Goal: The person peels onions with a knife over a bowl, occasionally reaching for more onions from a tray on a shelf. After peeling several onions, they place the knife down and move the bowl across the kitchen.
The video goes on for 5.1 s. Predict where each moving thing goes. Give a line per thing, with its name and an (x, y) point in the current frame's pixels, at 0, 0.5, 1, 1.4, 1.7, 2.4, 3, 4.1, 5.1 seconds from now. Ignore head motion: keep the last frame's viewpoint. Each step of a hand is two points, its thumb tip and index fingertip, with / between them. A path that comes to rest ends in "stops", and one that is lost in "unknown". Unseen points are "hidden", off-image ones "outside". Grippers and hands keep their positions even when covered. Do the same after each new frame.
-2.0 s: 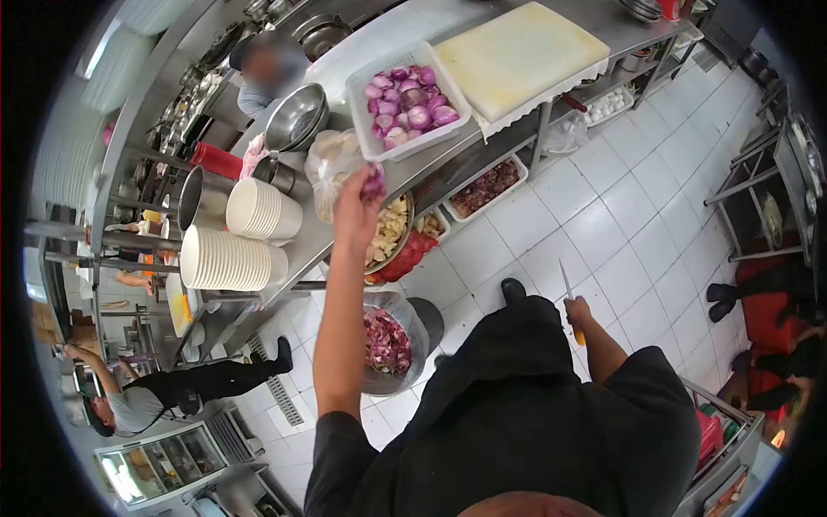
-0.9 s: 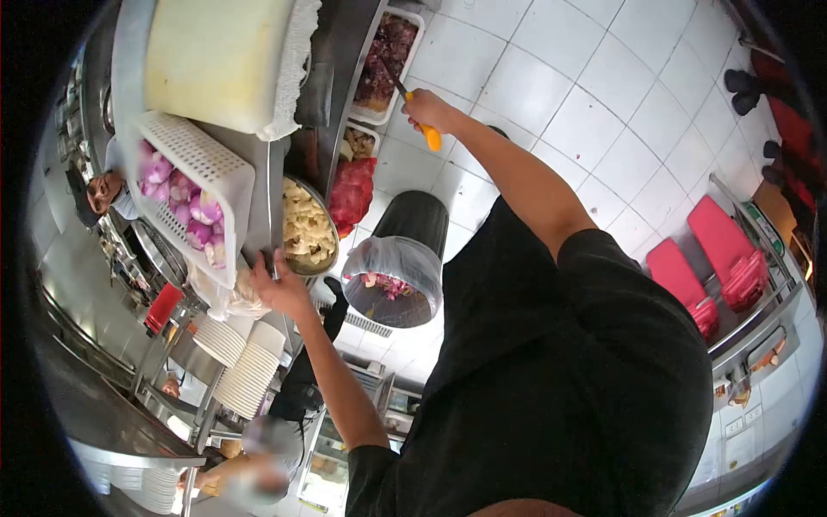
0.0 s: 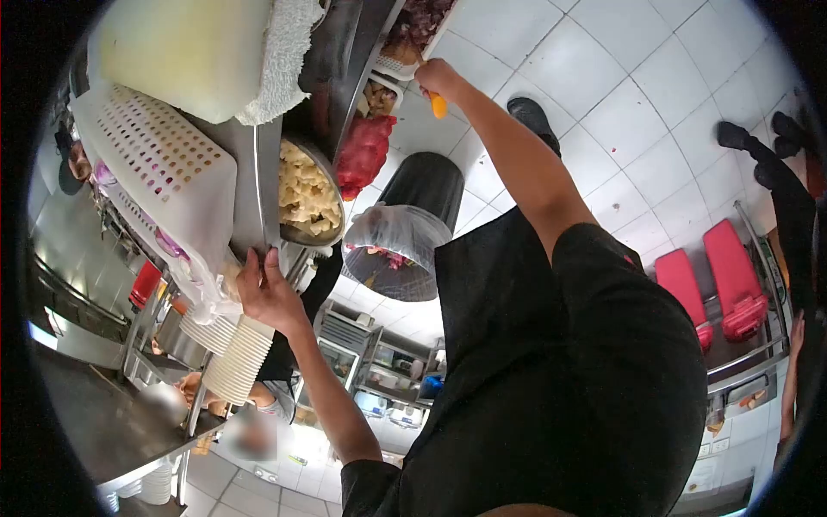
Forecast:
knife with orange handle: (428, 75) (446, 87) (476, 144) (519, 293) (527, 345) (385, 376) (384, 389) (369, 395) (365, 377)
small dark red onion: hidden hidden (385, 93) (421, 197) (415, 211) (370, 356) (367, 384) (371, 384) (383, 370)
left hand: (272, 253)/(253, 251) (270, 252)/(252, 253) (287, 277)/(265, 281) (380, 196)/(401, 180) (396, 203)/(402, 198) (366, 361)/(361, 349) (364, 387)/(357, 378) (373, 387)/(368, 382) (381, 378)/(376, 364)
right hand: (415, 87)/(418, 87) (444, 105)/(446, 105) (487, 167)/(483, 144) (554, 334)/(546, 296) (558, 385)/(553, 345) (411, 398)/(410, 374) (402, 405)/(393, 385) (384, 400)/(370, 384) (364, 375)/(383, 377)

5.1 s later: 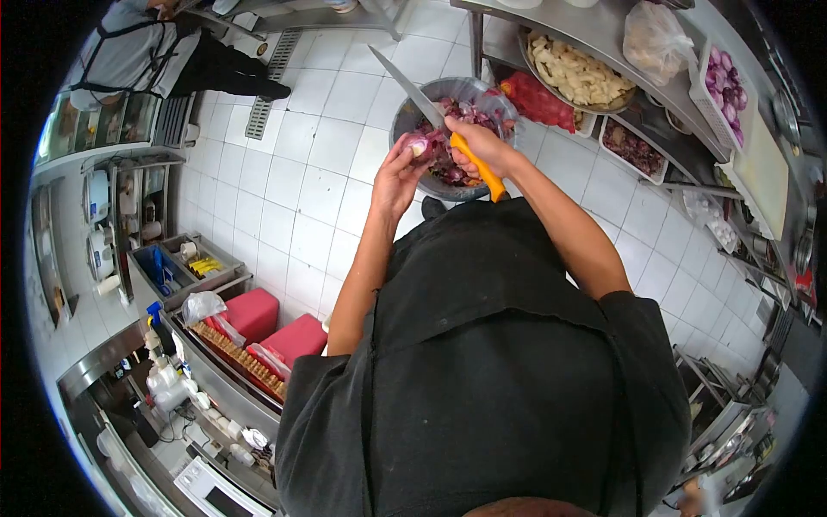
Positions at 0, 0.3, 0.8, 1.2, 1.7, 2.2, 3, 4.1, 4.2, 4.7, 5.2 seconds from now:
knife with orange handle: (437, 120) (430, 124) (438, 121) (433, 120) (435, 106) (432, 118) (401, 130) (415, 130) (414, 131) (413, 137) (439, 117)
small dark red onion: (417, 149) (407, 159) (399, 164) (390, 171) (388, 165) (395, 156) (406, 147) (410, 154) (412, 152) (402, 162) (391, 156)
left hand: (408, 149)/(410, 134) (391, 152)/(404, 142) (387, 157)/(398, 154) (375, 165)/(390, 160) (373, 156)/(386, 152) (384, 151)/(395, 144) (408, 139)/(412, 130) (406, 159)/(406, 141) (410, 155)/(408, 139) (403, 161)/(399, 146) (387, 158)/(383, 142)
right hand: (449, 118)/(462, 154) (441, 124)/(455, 157) (442, 118)/(446, 143) (430, 125)/(436, 113) (435, 112)/(447, 106) (431, 127)/(443, 116) (435, 160)/(450, 138) (428, 130)/(441, 155) (425, 131)/(439, 156) (427, 129)/(450, 163) (442, 110)/(449, 133)

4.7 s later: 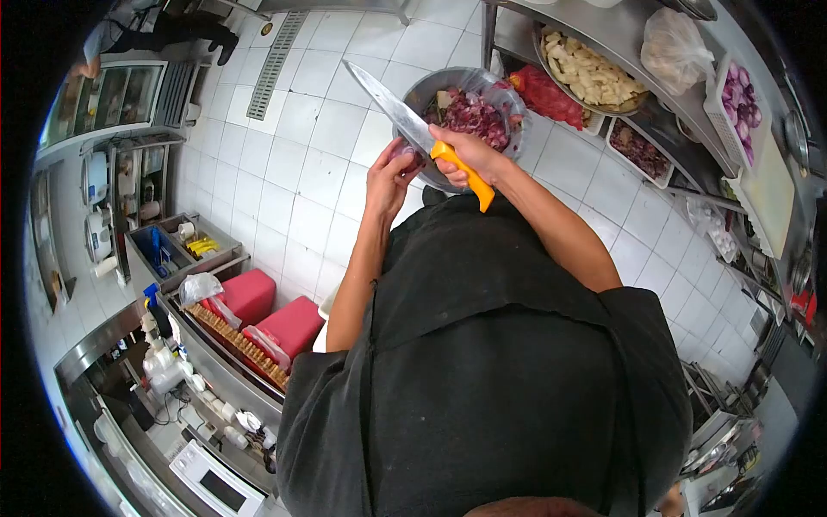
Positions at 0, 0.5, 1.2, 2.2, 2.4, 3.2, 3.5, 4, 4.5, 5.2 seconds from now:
knife with orange handle: (419, 133) (447, 111) (442, 114) (389, 130) (386, 130) (440, 120) (439, 118) (407, 120) (382, 133) (418, 119)
left hand: (406, 156)/(403, 139) (390, 152)/(387, 135) (401, 138)/(402, 131) (403, 144)/(393, 133) (402, 145)/(394, 133) (392, 149)/(404, 140) (394, 153)/(402, 142) (403, 150)/(395, 134) stops
right hand: (434, 126)/(455, 162) (450, 104)/(455, 128) (448, 126)/(463, 97) (417, 149)/(423, 125) (416, 152)/(422, 133) (443, 121)/(440, 135) (443, 120)/(443, 117) (426, 134)/(432, 119) (417, 153)/(418, 129) (431, 130)/(425, 128)

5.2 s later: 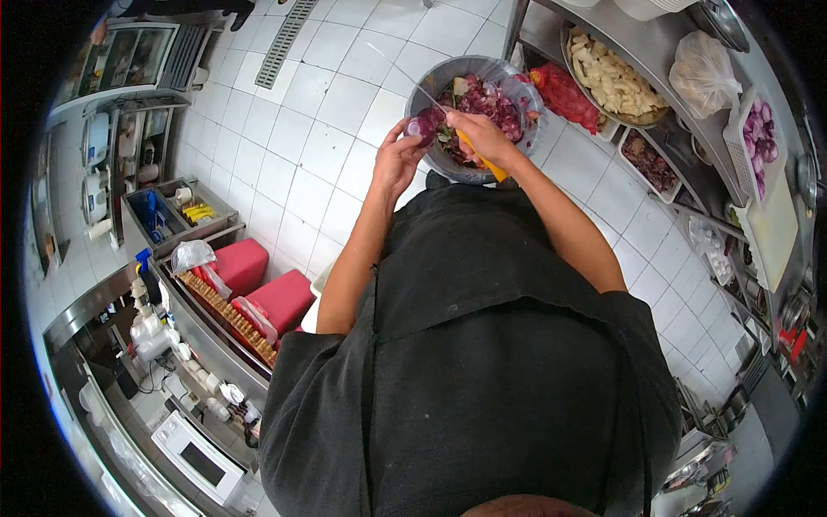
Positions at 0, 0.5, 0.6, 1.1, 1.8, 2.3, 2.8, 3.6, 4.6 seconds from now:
knife with orange handle: (437, 106) (400, 113) (401, 114) (408, 109) (402, 114) (404, 113) (423, 111) (423, 96) (454, 103)
small dark red onion: (421, 129) (417, 131) (417, 132) (419, 136) (419, 130) (421, 130) (423, 130) (425, 116) (437, 119)
left hand: (417, 136)/(411, 118) (415, 130)/(417, 115) (417, 130)/(418, 116) (416, 133)/(420, 120) (426, 134)/(427, 121) (427, 136)/(425, 121) (426, 137)/(421, 116) (426, 116)/(429, 104) (425, 116)/(437, 109)
right hand: (450, 119)/(443, 115) (435, 140)/(440, 115) (436, 143)/(442, 119) (440, 138)/(440, 120) (442, 145)/(448, 117) (441, 145)/(447, 119) (445, 127)/(441, 121) (447, 119)/(454, 101) (463, 108)/(456, 124)

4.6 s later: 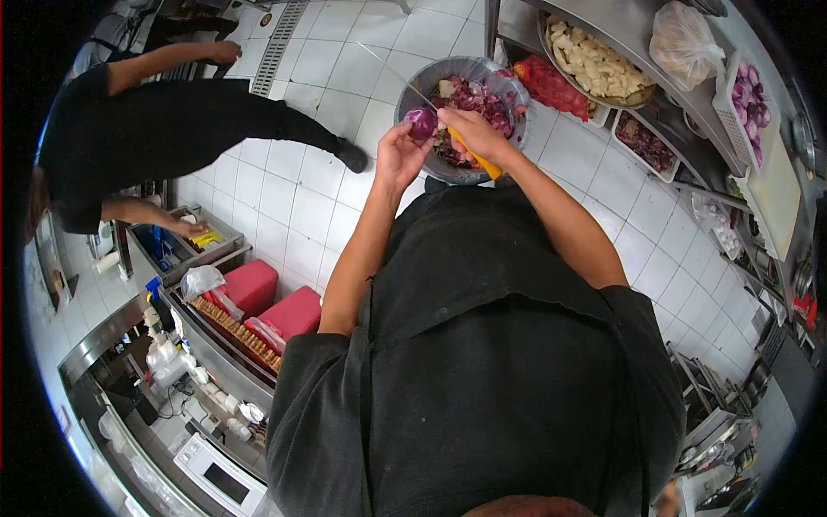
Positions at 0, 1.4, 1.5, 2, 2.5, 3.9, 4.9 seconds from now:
knife with orange handle: (433, 106) (410, 95) (412, 93) (431, 99) (418, 101) (448, 95) (394, 100)
left hand: (408, 123)/(419, 114) (412, 104)/(427, 101) (412, 103)/(428, 100) (419, 110)/(430, 110) (424, 120)/(427, 115) (406, 130)/(411, 116) (424, 123)/(419, 110)
right hand: (443, 110)/(439, 127) (440, 115)/(445, 94) (440, 114)/(445, 93) (445, 108)/(436, 104) (442, 116)/(444, 102) (455, 97)/(459, 119) (434, 130)/(437, 103)

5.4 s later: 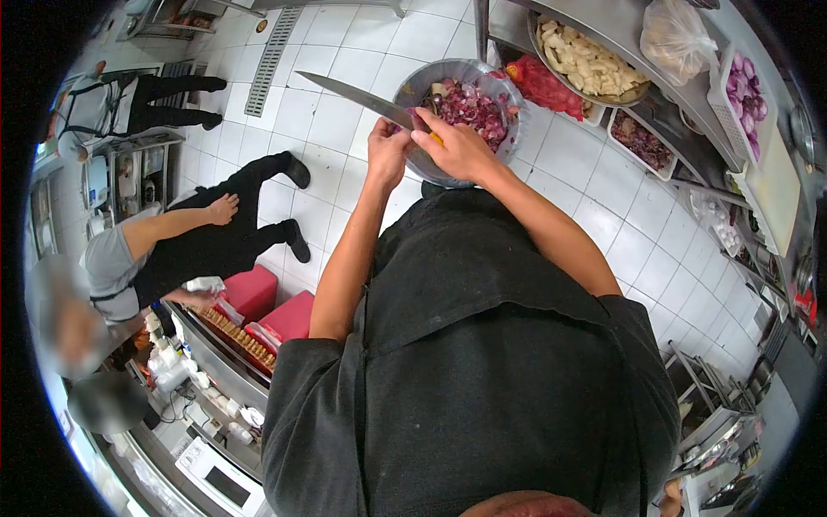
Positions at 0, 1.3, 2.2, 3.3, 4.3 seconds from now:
knife with orange handle: (382, 107) (378, 105) (433, 102) (367, 117) (425, 101)
small dark red onion: (406, 124) (394, 125) (396, 139) (393, 129) (392, 126)
left hand: (411, 128)/(406, 116) (400, 130)/(396, 117) (398, 149)/(395, 125) (395, 132)/(391, 116) (395, 139)/(385, 111)
right hand: (420, 136)/(425, 113) (412, 131)/(418, 107) (441, 106)/(434, 117) (404, 141)/(409, 111) (431, 100)/(432, 116)

